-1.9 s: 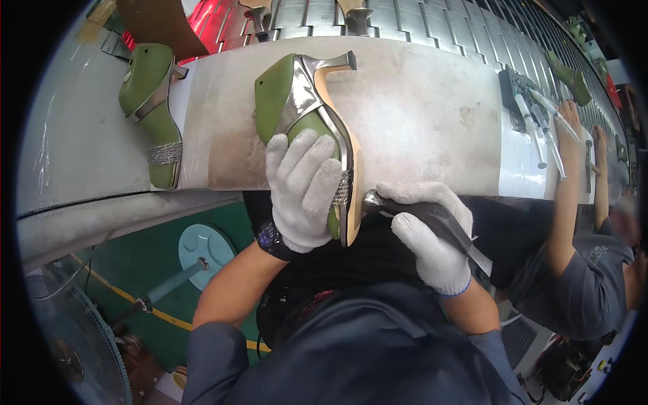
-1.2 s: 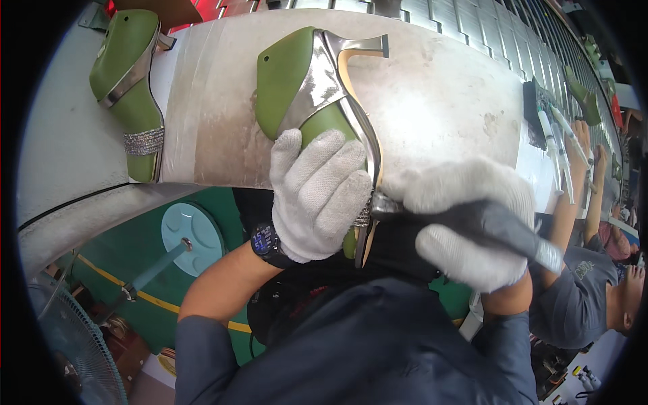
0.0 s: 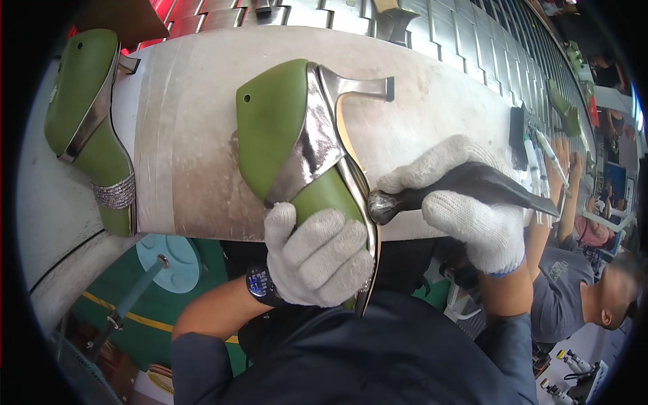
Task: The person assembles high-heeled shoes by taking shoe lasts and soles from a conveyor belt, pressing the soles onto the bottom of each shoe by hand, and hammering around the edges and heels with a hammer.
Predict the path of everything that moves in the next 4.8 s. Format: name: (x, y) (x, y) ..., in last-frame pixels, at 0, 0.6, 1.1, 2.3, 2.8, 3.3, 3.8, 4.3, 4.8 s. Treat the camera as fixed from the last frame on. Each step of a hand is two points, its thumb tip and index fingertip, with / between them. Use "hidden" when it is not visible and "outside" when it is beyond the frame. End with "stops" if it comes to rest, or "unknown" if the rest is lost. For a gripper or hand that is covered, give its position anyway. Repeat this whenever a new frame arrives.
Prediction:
green last with assembled silver high-heeled sandal: (309, 167) (312, 169) (310, 167) (310, 181) (314, 177) (299, 194) (338, 255) (485, 123) (535, 45)
dark cobbler's hammer: (466, 187) (454, 124) (441, 118) (463, 191) (464, 268) (438, 148) (457, 151) stops
left hand: (359, 247)/(363, 251) (372, 263)/(381, 263) (371, 248)/(374, 253) (375, 242)/(359, 229) (383, 243)/(369, 220) (329, 257)/(269, 202) (159, 310)/(221, 180) (305, 160)/(288, 109) (326, 185)/(319, 140)
right hand: (422, 204)/(412, 174) (397, 151)/(390, 129) (375, 120)/(370, 101) (430, 217)/(417, 187) (413, 301)/(415, 272) (455, 183)/(461, 154) (457, 247)/(355, 220) (522, 162)/(493, 122) (505, 73)/(503, 60)

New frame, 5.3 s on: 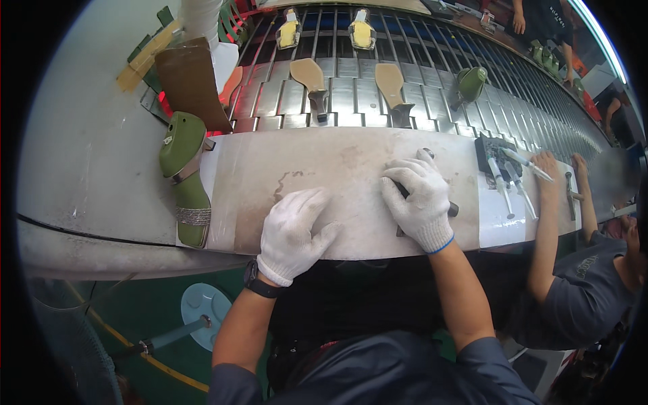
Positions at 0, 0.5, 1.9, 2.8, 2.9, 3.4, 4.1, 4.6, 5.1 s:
tan sole with silver heel: (311, 83) (304, 77) (380, 113) (358, 152) (359, 151) (360, 147) (362, 131) (336, 80) (333, 161)
green last with silver upper and glued yellow bottom: (289, 30) (289, 30) (278, 37) (251, 180) (251, 179) (249, 179) (250, 182) (292, 172) (315, 194)
left hand: (331, 221)/(325, 192) (325, 100)/(300, 86) (287, 53)/(255, 42) (260, 223)/(210, 193) (261, 223)/(210, 193) (259, 222)/(212, 194) (260, 227)/(212, 197) (283, 215)/(257, 187) (305, 225)/(295, 191)
right hand: (389, 176)/(391, 175) (367, 159)/(372, 157) (364, 161)/(364, 124) (338, 184)/(350, 110) (339, 184)/(351, 109) (335, 175)/(352, 110) (354, 148)/(357, 118) (370, 148)/(379, 82) (331, 188)/(322, 174)

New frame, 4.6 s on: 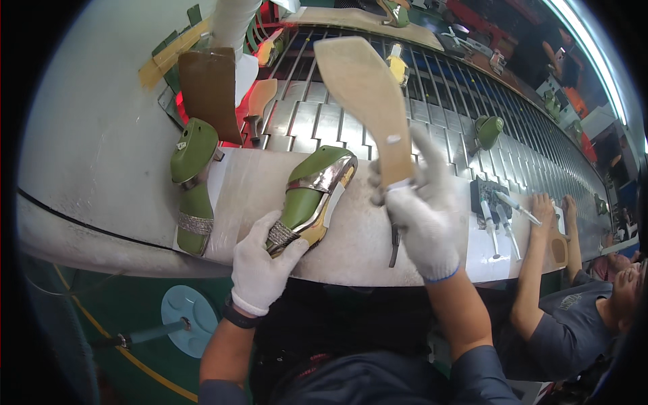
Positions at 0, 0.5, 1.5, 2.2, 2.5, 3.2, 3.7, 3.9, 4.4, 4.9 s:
tan sole with silver heel: (377, 122) (359, 196) (457, 51) (439, 32) (445, 36) (445, 34) (457, 39) (463, 42) (483, 51) (483, 51)
green last with silver upper and glued yellow bottom: (312, 197) (338, 223) (441, 50) (429, 36) (432, 40) (444, 42) stops
tan sole with silver heel: (259, 103) (259, 103) (259, 103) (259, 103) (259, 103) (259, 103) (259, 103) (259, 103) (289, 136) (390, 156)
left hand: (298, 239)/(275, 207) (325, 254)/(316, 218) (331, 209)/(311, 180) (319, 231)/(304, 199) (314, 244)/(294, 214) (336, 235)/(315, 208) (324, 146)/(305, 115) (301, 153)/(288, 130) (295, 138)/(291, 130) (344, 127)/(340, 112)
right hand: (398, 192)/(412, 129) (353, 221)/(342, 204) (449, 39)/(450, 43) (434, 24)/(437, 30) (435, 27)/(447, 29) (447, 31)/(448, 30) (407, 193)/(404, 184) (376, 219)/(375, 207) (400, 205)/(402, 192) (388, 169)/(377, 163)

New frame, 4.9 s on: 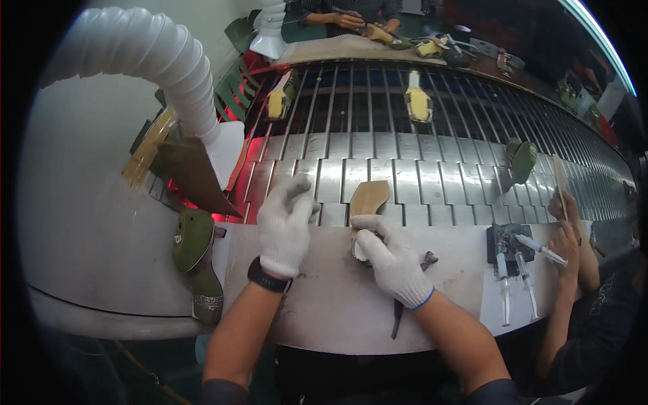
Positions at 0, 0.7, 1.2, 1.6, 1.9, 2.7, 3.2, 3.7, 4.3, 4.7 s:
green last with silver upper and glued yellow bottom: (429, 47) (267, 94) (262, 181) (259, 268) (281, 254) (279, 260) (232, 275) (237, 240) (351, 259) (363, 244)
tan sole with silver heel: (368, 213) (375, 212) (362, 241) (359, 235) (377, 232) (349, 268) (363, 267) (382, 339) (409, 376) (334, 381)
left hand: (307, 194)/(303, 176) (286, 112)/(254, 100) (282, 238)/(224, 205) (252, 322)/(208, 307) (254, 317)/(214, 308) (250, 324)/(204, 311) (190, 317)/(166, 283) (206, 277)/(193, 239) (291, 331)/(289, 257) outside/(311, 319)
right hand: (357, 236)/(351, 226) (344, 272)/(378, 210) (343, 264)/(373, 194) (339, 274)/(366, 229) (399, 273)/(385, 256) (349, 288)/(354, 310) (371, 320)/(374, 307) (393, 361)/(385, 348) (393, 395)/(378, 380) (335, 395)/(318, 378)

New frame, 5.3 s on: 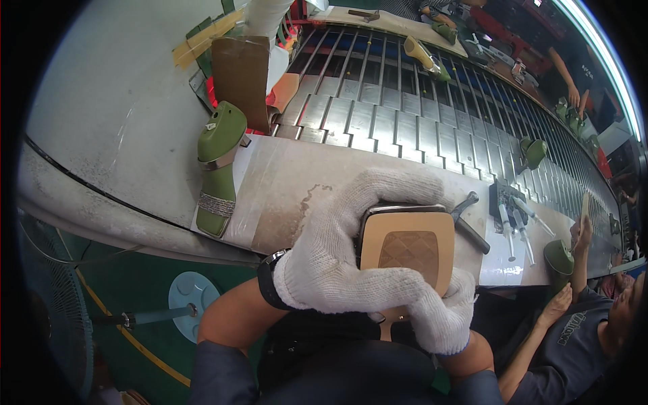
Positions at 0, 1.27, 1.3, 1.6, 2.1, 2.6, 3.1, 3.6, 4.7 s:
green last with silver upper and glued yellow bottom: (395, 211) (368, 218) (370, 220) (375, 218) (364, 233) (343, 238) (333, 227) (325, 222) (375, 252)
tan sole with silver heel: (405, 258) (412, 220) (415, 222) (424, 219) (412, 221) (316, 270) (301, 254) (295, 245) (359, 254)
left hand: (417, 292)/(420, 188) (355, 118)/(401, 130) (366, 123)/(404, 130) (393, 143)/(411, 128) (385, 184)/(398, 145) (299, 190)/(309, 193) (294, 198)/(278, 172) (276, 187)/(261, 167) (325, 165)/(358, 178)
right hand: (400, 282)/(379, 275) (423, 221)/(393, 222) (426, 219)/(396, 218) (433, 216)/(407, 206) (417, 232)/(399, 233) (335, 298)/(338, 281) (330, 279)/(341, 264) (326, 266)/(341, 251) (389, 282)/(401, 248)

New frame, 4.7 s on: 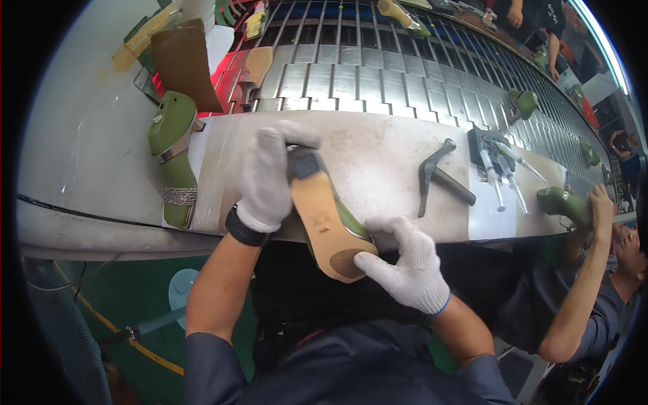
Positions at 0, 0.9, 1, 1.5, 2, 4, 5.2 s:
green last with silver upper and glued yellow bottom: (344, 218) (301, 182) (300, 182) (300, 190) (323, 216) (317, 196) (318, 187)
tan sole with silver heel: (326, 223) (313, 229) (311, 229) (313, 226) (346, 228) (348, 214) (317, 241)
left hand: (267, 129)/(313, 138) (241, 165)/(334, 163) (239, 166)/(333, 163) (281, 134)/(327, 152) (334, 117)/(348, 122) (319, 165)/(322, 124) (314, 208)/(304, 157)
right hand: (368, 249)/(376, 210) (346, 241)/(317, 197) (341, 238)/(315, 194) (321, 209)/(302, 173) (336, 163)/(345, 134) (331, 196)/(353, 174) (340, 202)/(339, 189)

